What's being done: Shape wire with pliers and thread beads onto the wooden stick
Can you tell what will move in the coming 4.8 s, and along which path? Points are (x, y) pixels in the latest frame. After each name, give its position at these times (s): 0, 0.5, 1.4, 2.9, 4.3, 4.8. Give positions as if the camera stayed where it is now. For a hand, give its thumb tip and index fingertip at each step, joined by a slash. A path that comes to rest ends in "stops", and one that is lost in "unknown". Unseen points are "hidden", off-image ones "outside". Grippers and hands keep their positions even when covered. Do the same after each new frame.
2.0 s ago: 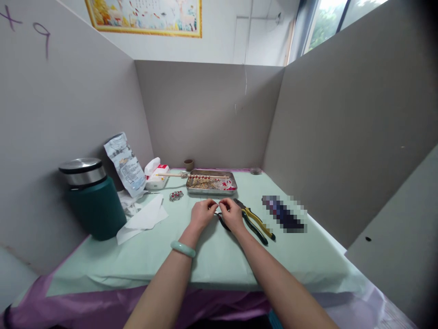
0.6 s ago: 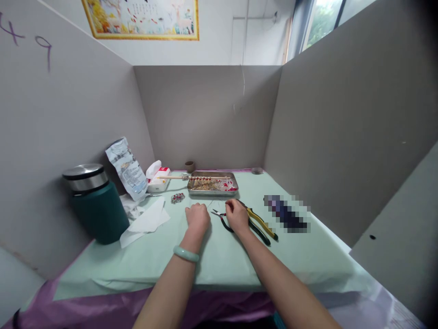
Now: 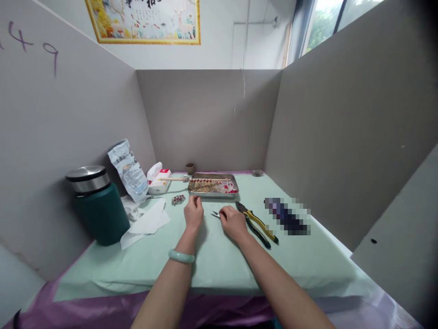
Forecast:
left hand: (198, 198)/(201, 198) (214, 207)/(217, 205) (223, 209)/(223, 215) (226, 216)/(222, 220) (215, 200)/(215, 202) (214, 200)/(214, 204)
right hand: (222, 213)/(220, 214) (221, 207)/(220, 208) (221, 207)/(218, 205) (219, 209)/(224, 212) (220, 207)/(221, 206) (218, 210)/(219, 207)

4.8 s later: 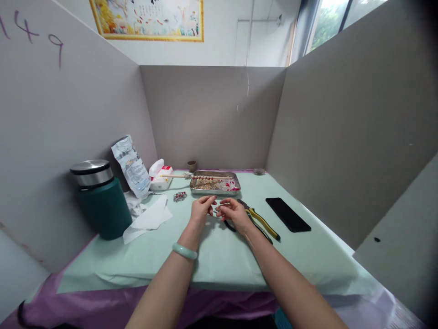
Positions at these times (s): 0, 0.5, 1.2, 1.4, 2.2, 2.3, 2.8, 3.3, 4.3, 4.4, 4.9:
left hand: (217, 196)/(217, 200) (224, 204)/(220, 206) (225, 206)/(224, 209) (224, 203)/(222, 207) (224, 205)/(221, 207) (224, 205)/(221, 207) (223, 203)/(219, 205) (226, 205)/(220, 207) (218, 200)/(218, 205) (216, 200)/(216, 201) (224, 207)/(224, 212)

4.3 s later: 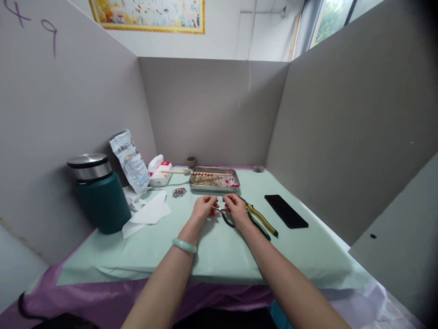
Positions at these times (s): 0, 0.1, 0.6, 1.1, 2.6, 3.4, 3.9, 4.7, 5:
left hand: (217, 197)/(217, 201) (215, 196)/(216, 197) (223, 203)/(223, 208) (208, 195)/(209, 197) (221, 202)/(220, 204) stops
right hand: (225, 197)/(224, 200) (224, 197)/(224, 200) (223, 199)/(221, 202) (219, 205)/(219, 207) (225, 198)/(226, 198) stops

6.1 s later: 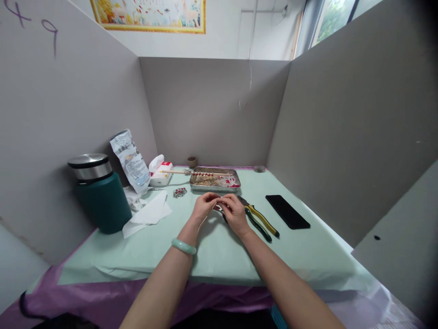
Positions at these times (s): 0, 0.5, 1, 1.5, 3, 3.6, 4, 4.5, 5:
left hand: (222, 199)/(219, 198) (222, 199)/(222, 196) (222, 198)/(221, 197) (222, 200)/(222, 199) (225, 206)/(224, 206) (228, 205)/(228, 208) (229, 206)/(227, 206) (222, 197)/(219, 197) (221, 196)/(220, 195)

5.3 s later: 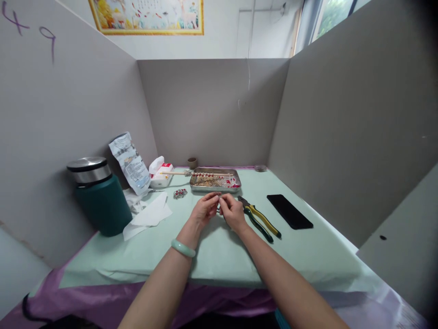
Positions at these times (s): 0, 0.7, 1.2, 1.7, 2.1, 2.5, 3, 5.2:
small black-handled needle-nose pliers: (223, 214) (223, 214) (223, 214) (223, 214) (223, 214) (225, 214) (235, 200) (226, 222)
thin wire piece with small beads: (219, 197) (218, 199) (218, 200) (219, 202) (216, 201) (217, 201) (217, 202) (210, 200)
left hand: (219, 198)/(220, 195) (220, 198)/(220, 198) (220, 197)/(218, 202) stops
right hand: (220, 200)/(220, 204) (220, 200)/(219, 203) (219, 202)/(219, 206) (219, 203)/(219, 208) (226, 201)/(225, 205) (224, 215)/(226, 213) (236, 197)/(235, 198) unknown

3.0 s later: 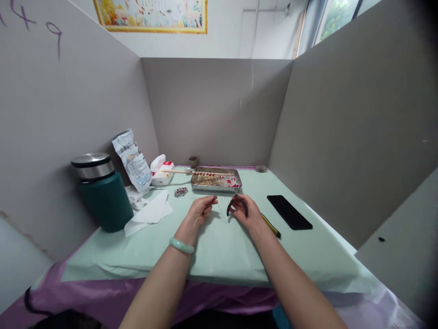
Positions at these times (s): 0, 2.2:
small black-handled needle-nose pliers: (236, 198) (226, 220)

